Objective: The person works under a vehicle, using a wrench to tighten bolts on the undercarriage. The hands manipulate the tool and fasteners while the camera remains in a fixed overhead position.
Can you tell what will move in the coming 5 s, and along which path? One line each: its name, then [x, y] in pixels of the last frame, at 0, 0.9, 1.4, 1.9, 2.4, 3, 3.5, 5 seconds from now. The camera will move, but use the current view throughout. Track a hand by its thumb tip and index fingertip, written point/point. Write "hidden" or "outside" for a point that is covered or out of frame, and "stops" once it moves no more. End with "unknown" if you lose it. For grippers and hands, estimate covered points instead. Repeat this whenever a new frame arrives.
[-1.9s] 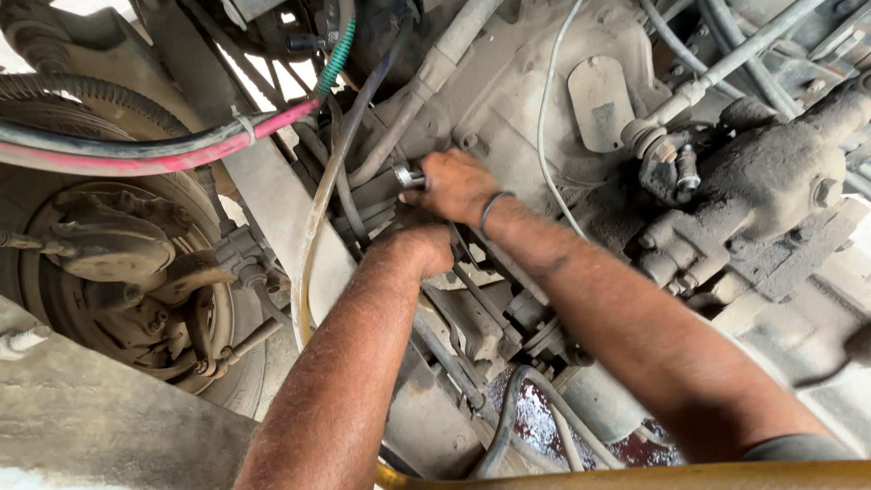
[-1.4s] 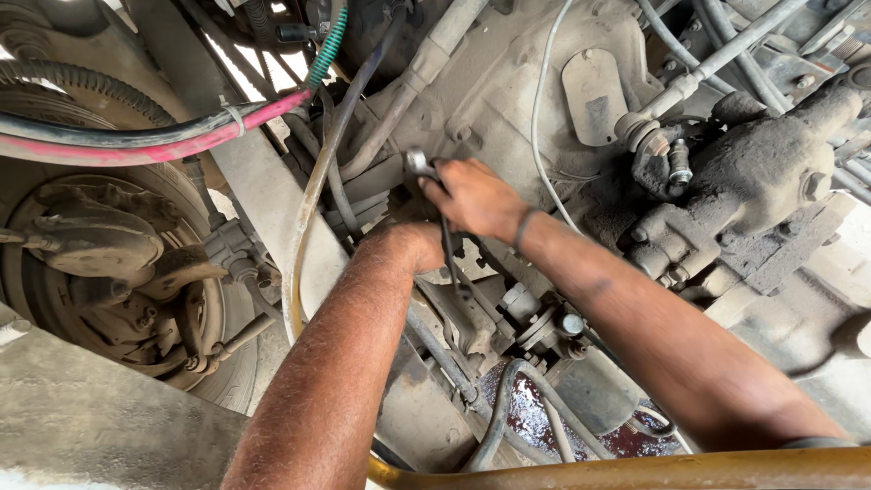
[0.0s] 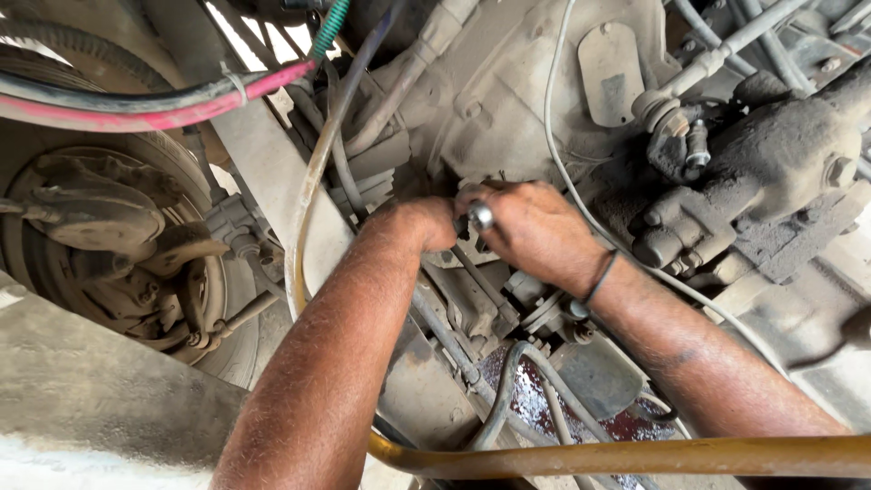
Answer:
metal socket wrench: [478, 219] [426, 156] [465, 188] [510, 249] [504, 246] [490, 230] [493, 199] [504, 223]
right hand: [478, 225]/[461, 209] [417, 169]/[430, 167] [466, 198]/[459, 191] [502, 252]/[487, 233] [503, 254]/[486, 231] [492, 239]/[470, 217] [484, 199]/[479, 193] [503, 241]/[501, 220]

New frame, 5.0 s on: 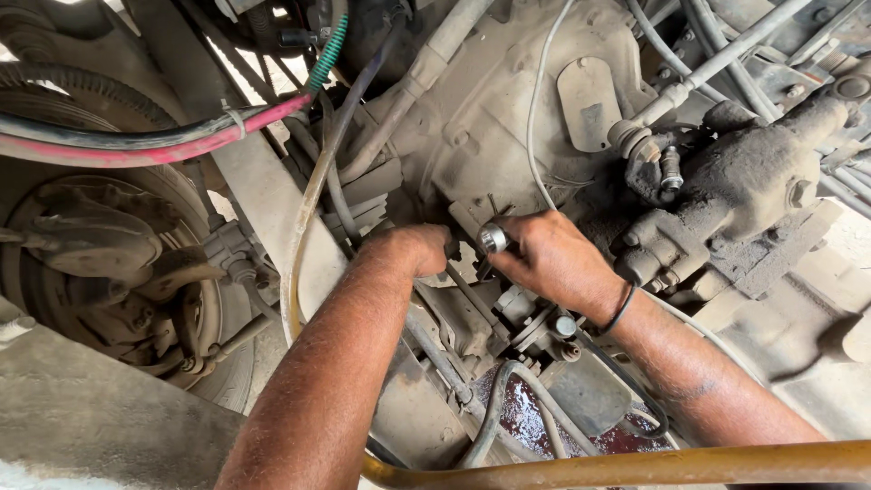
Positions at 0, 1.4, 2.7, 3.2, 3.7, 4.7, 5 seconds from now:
metal socket wrench: [491, 244] [511, 275] [447, 233] [403, 177] [438, 197] [492, 291] [495, 283]
left hand: [426, 264]/[442, 247] [425, 266]/[440, 243] [424, 260]/[440, 237] [422, 264]/[440, 241] [426, 267]/[448, 244] [454, 288]/[478, 261] [466, 293]/[486, 280]
right hand: [491, 261]/[489, 241] [506, 280]/[491, 260] [450, 232]/[454, 227] [398, 182]/[417, 170] [430, 187]/[426, 173] [512, 304]/[459, 270] [506, 294]/[473, 265]

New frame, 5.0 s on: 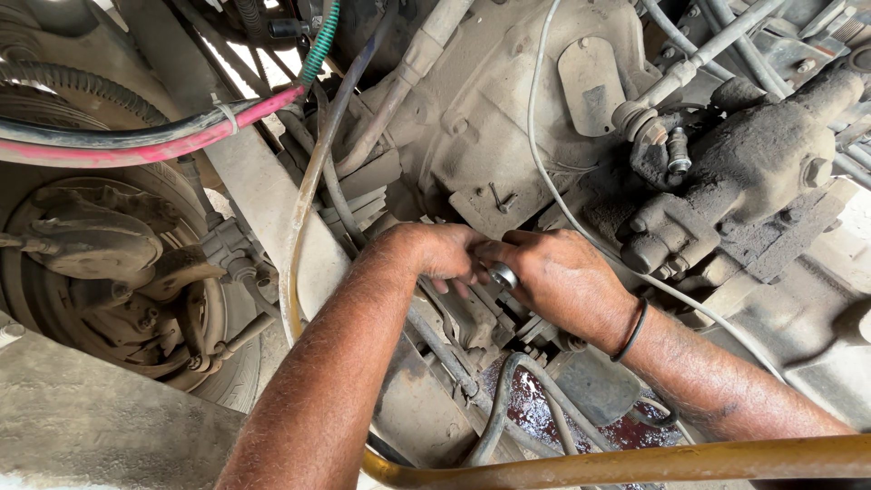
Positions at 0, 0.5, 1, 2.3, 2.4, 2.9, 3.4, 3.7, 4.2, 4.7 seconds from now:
metal socket wrench: [501, 274] [503, 301] [469, 242] [426, 181] [408, 159] [443, 186] [483, 234] [487, 244] [498, 241] [497, 254]
left hand: [471, 285]/[491, 271] [459, 288]/[495, 271] [475, 265]/[473, 252] [450, 212]/[423, 207] [434, 200]/[417, 208] [434, 238]/[434, 231] [437, 250]/[461, 232] [435, 248]/[457, 229] [431, 257]/[460, 238] [430, 273]/[475, 265]
right hand: [512, 285]/[477, 256] [517, 316]/[490, 285] [478, 251]/[473, 231] [413, 176]/[406, 158] [399, 165]/[402, 149] [432, 173]/[447, 174] [492, 244]/[484, 212] [499, 257]/[495, 227] [499, 250]/[502, 219] [502, 262]/[504, 235]

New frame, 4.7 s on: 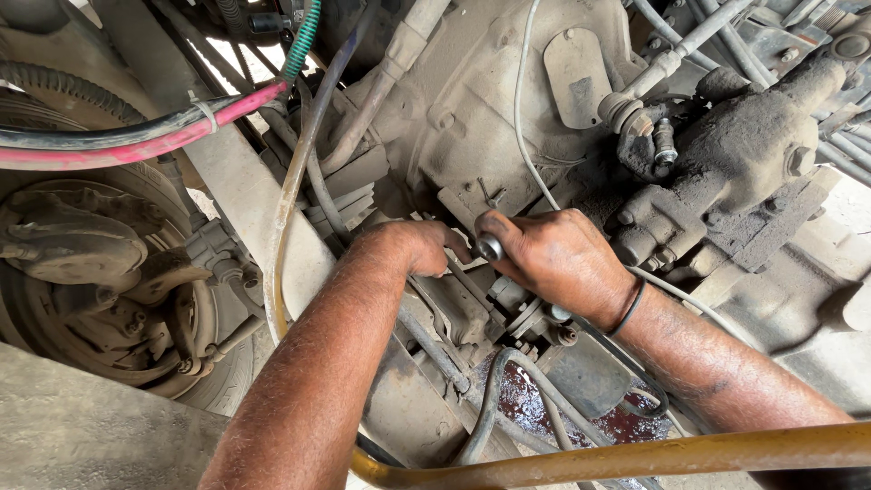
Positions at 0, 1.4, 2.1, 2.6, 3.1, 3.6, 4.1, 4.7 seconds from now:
metal socket wrench: [487, 249] [457, 218] [461, 208] [435, 202] [401, 156] [463, 193] [489, 258] [500, 273]
left hand: [421, 269]/[466, 260] [446, 262]/[457, 254] [447, 257]/[460, 250] [459, 232]/[431, 249] [416, 222]/[402, 223] [461, 235]/[452, 239] [460, 266]/[465, 268] [455, 276]/[468, 272]
right hand: [492, 257]/[493, 230] [463, 233]/[454, 197] [469, 218]/[455, 181] [447, 208]/[432, 186] [386, 166]/[416, 169] [453, 203]/[452, 193] [499, 277]/[475, 245] [505, 287]/[484, 258]

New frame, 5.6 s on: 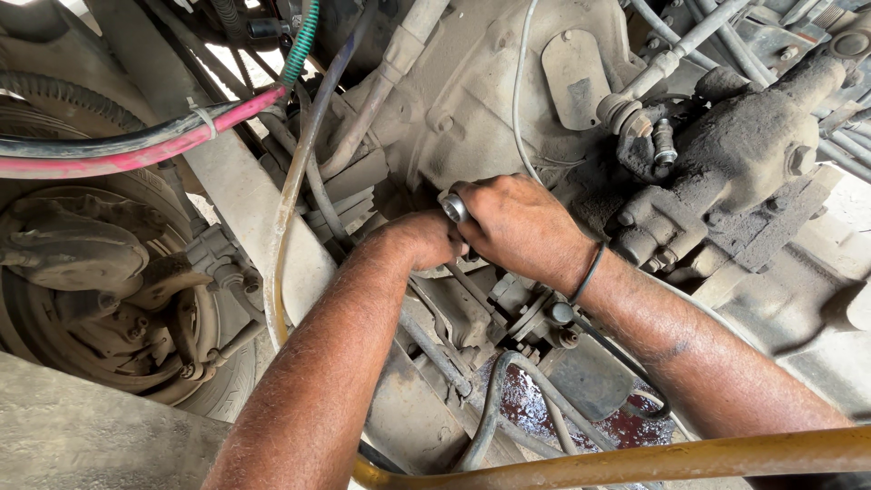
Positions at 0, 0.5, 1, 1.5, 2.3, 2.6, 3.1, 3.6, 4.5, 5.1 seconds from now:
metal socket wrench: [456, 211] [458, 211] [423, 178] [445, 187] [477, 245] [457, 222] [436, 208] [433, 179] [424, 204] [443, 186]
left hand: [462, 251]/[454, 245] [463, 243]/[451, 240] [456, 219]/[435, 225] [430, 240]/[437, 232] [417, 248]/[437, 225] [422, 245]/[435, 226] [420, 240]/[432, 219] [416, 242]/[428, 217] [417, 249]/[426, 235] [417, 249]/[427, 230]
right hand: [464, 228]/[470, 212] [463, 225]/[472, 214] [430, 179]/[433, 176] [441, 167]/[440, 166] [491, 258]/[479, 220] [467, 235]/[460, 204] [449, 214]/[450, 200] [425, 161]/[433, 161] [440, 204]/[440, 192] [440, 174]/[446, 179]

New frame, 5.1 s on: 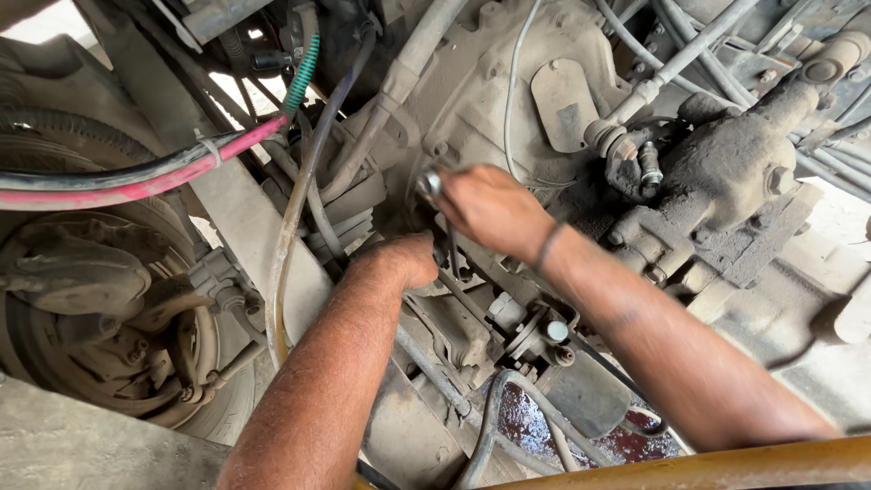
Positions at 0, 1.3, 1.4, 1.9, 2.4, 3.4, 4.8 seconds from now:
metal socket wrench: [440, 207] [448, 213] [458, 227] [423, 228] [432, 206] [412, 203] [475, 274]
left hand: [416, 268]/[425, 249] [418, 273]/[428, 252] [417, 274]/[427, 250] [417, 273]/[425, 249] [414, 272]/[417, 256] [415, 273]/[413, 268] [418, 272]/[414, 266]
right hand: [437, 196]/[442, 200] [446, 209]/[444, 205] [462, 226]/[460, 206] [441, 230]/[435, 211] [433, 205]/[438, 205] [420, 196]/[420, 193] [482, 283]/[462, 248]

